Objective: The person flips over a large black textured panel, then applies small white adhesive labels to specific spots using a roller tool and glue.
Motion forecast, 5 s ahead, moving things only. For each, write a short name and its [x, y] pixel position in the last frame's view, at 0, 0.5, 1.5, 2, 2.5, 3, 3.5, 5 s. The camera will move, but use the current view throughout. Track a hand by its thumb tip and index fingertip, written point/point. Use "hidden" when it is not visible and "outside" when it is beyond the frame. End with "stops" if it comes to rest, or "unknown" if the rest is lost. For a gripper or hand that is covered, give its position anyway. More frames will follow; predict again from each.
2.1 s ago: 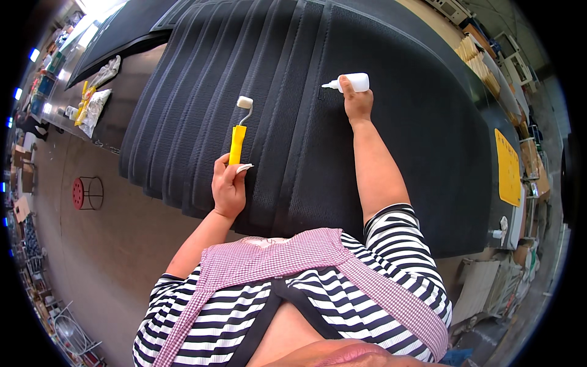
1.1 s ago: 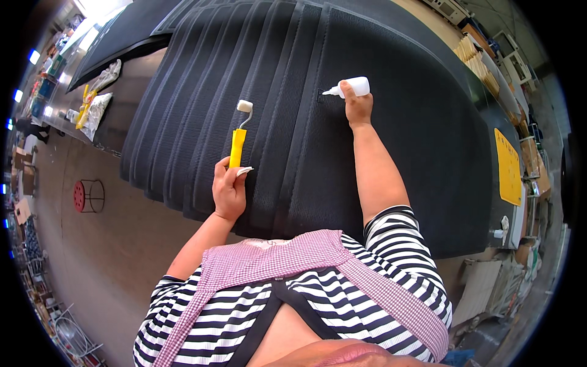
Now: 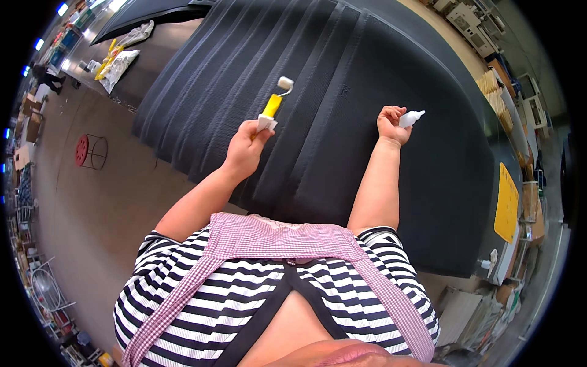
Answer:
yellow-handled roller: [273, 104] [303, 95] [289, 101] [288, 102] [289, 102] [289, 101] [322, 109] [355, 106]
stack of white labels: [266, 123] [294, 111] [281, 127] [279, 129] [279, 128] [279, 129] [303, 135] [306, 174]
small white label: hidden hidden [345, 106] [345, 95] [346, 92] stops
left hand: [266, 132]/[270, 132] [298, 119]/[297, 115] [287, 130]/[285, 129] [286, 133]/[285, 130] [288, 132]/[285, 131] [287, 132]/[286, 131] [307, 143]/[317, 146] [297, 170]/[299, 168]
right hand: [411, 126]/[406, 109] [308, 115]/[311, 110] [353, 103]/[351, 103] [351, 89]/[351, 90] [351, 88]/[352, 88] [355, 96]/[358, 92] [319, 138]/[328, 123] [355, 111]/[358, 105]

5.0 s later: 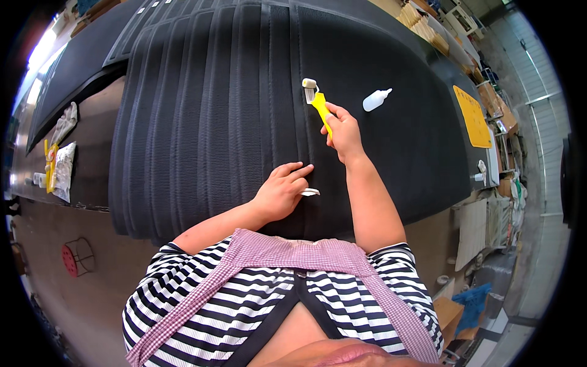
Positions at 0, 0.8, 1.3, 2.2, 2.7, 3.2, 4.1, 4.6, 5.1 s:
white glue bottle: [375, 100] [375, 100] [375, 100] [377, 98] [309, 87] [293, 83] [301, 84] [299, 88] [308, 85]
yellow-handled roller: [321, 106] [320, 127] [348, 139] [345, 118] stops
right hand: [328, 114]/[326, 105] [327, 142]/[326, 129] [352, 153]/[350, 142] [366, 98]/[380, 98] [318, 80]/[316, 84] [283, 84]/[298, 80] [291, 81]/[300, 84] [292, 84]/[296, 87] [299, 81]/[306, 84]

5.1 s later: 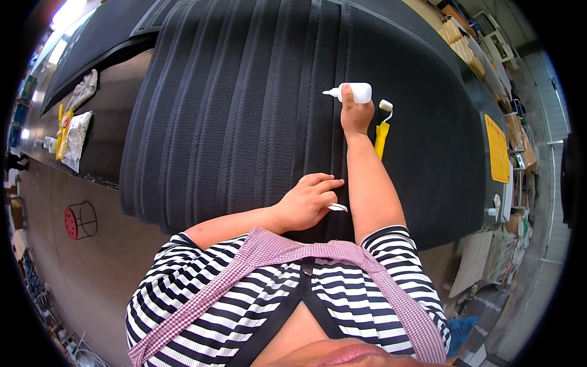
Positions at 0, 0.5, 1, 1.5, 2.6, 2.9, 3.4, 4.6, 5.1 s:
white glue bottle: [353, 93] [352, 94] [352, 97] [349, 97] [348, 93] [345, 95] [349, 97] [418, 133] [418, 133]
stack of white labels: [338, 207] [338, 208] [338, 208] [337, 207] [336, 208] [337, 208] [337, 208] [324, 145] [315, 142]
left hand: [325, 207]/[330, 204] [324, 208]/[330, 205] [324, 208]/[330, 205] [325, 209]/[330, 204] [324, 208]/[330, 205] [324, 208]/[330, 205] [323, 208]/[330, 205] [332, 153]/[333, 156] [322, 153]/[325, 150]
right hand: [344, 86]/[349, 90] [342, 87]/[350, 91] [342, 91]/[345, 93] [339, 90]/[343, 93] [339, 86]/[344, 90] [337, 88]/[342, 91] [343, 88]/[346, 92] [340, 151]/[345, 144] [326, 148]/[327, 148]

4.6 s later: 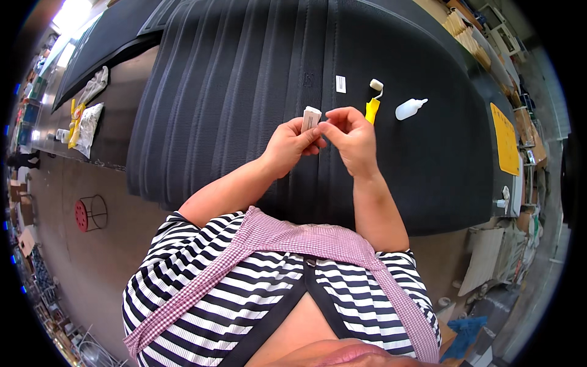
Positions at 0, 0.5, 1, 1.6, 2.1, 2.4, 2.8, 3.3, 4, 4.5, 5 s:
yellow-handled roller: [371, 109] [371, 109] [371, 109] [371, 109] [371, 109] [371, 109] [371, 109] [374, 106] [312, 95] [317, 99] [313, 112]
stack of white labels: [310, 119] [302, 117] [297, 127] [306, 139] [306, 142] [306, 142] [308, 142] [312, 145] [300, 136] stops
small white label: hidden [309, 120] [327, 104] [309, 83] [308, 80] stops
left hand: [318, 126]/[320, 130] [309, 126]/[313, 125] [297, 133]/[303, 134] [300, 144]/[307, 145] [300, 147]/[306, 147] [300, 146]/[307, 148] [302, 146]/[308, 148] [305, 148]/[308, 147] [295, 143]/[304, 141] stops
right hand: [324, 123]/[330, 116] [311, 121]/[313, 122] [328, 100]/[326, 91] [314, 77]/[315, 78] [313, 76]/[316, 77] [312, 75]/[316, 77] [320, 76]/[320, 73] [361, 125]/[376, 103] [312, 117]/[316, 93] [320, 119]/[324, 96] [314, 137]/[317, 111]

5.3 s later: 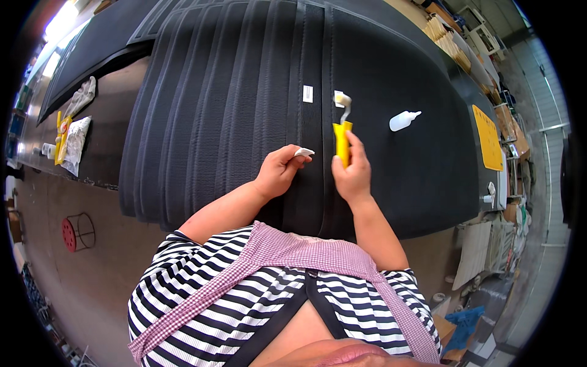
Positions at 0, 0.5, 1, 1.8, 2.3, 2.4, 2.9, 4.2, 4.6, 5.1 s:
white glue bottle: [403, 120] [403, 120] [380, 93] [296, 78] [300, 79] [298, 78] [298, 83] [304, 84] [299, 85] [305, 85]
yellow-handled roller: [342, 134] [364, 132] stops
stack of white labels: [304, 151] [304, 151] [309, 152] [293, 179] stops
left hand: [302, 156]/[309, 159] [301, 157]/[308, 156] [307, 157]/[310, 158] [286, 182]/[288, 178] stops
right hand: [340, 156]/[350, 132] [386, 133]/[404, 134] [381, 97]/[378, 95] [292, 72]/[300, 76] [290, 76]/[295, 79] [290, 76]/[294, 79] [290, 81]/[293, 83] [295, 82]/[302, 83] [290, 83]/[292, 86] [294, 82]/[300, 85]

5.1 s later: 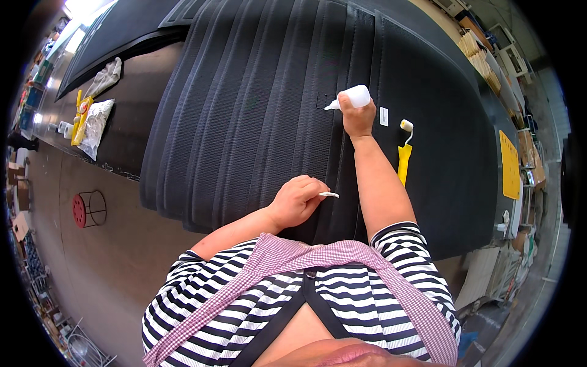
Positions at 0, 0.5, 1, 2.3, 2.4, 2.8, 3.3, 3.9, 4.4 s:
white glue bottle: [352, 98] [346, 91] [348, 93] [439, 149] [438, 148] [440, 160] stops
stack of white labels: [328, 195] [329, 195] [329, 195] [322, 190] [321, 186] [323, 160] [318, 162] [319, 164] [314, 159]
left hand: [321, 196]/[326, 193] [320, 197]/[327, 194] [320, 197]/[326, 194] [319, 192]/[324, 191] [318, 189]/[323, 188] [329, 170]/[330, 170] [327, 170]/[328, 167] [312, 163]/[321, 163] [310, 164]/[321, 163]
right hand: [340, 92]/[344, 95] [335, 86]/[341, 89] [336, 89]/[341, 92] [437, 147]/[436, 146] [435, 146]/[435, 143] [422, 149]/[412, 145] [336, 165]/[333, 164] [332, 162]/[328, 160] [319, 172]/[326, 168]

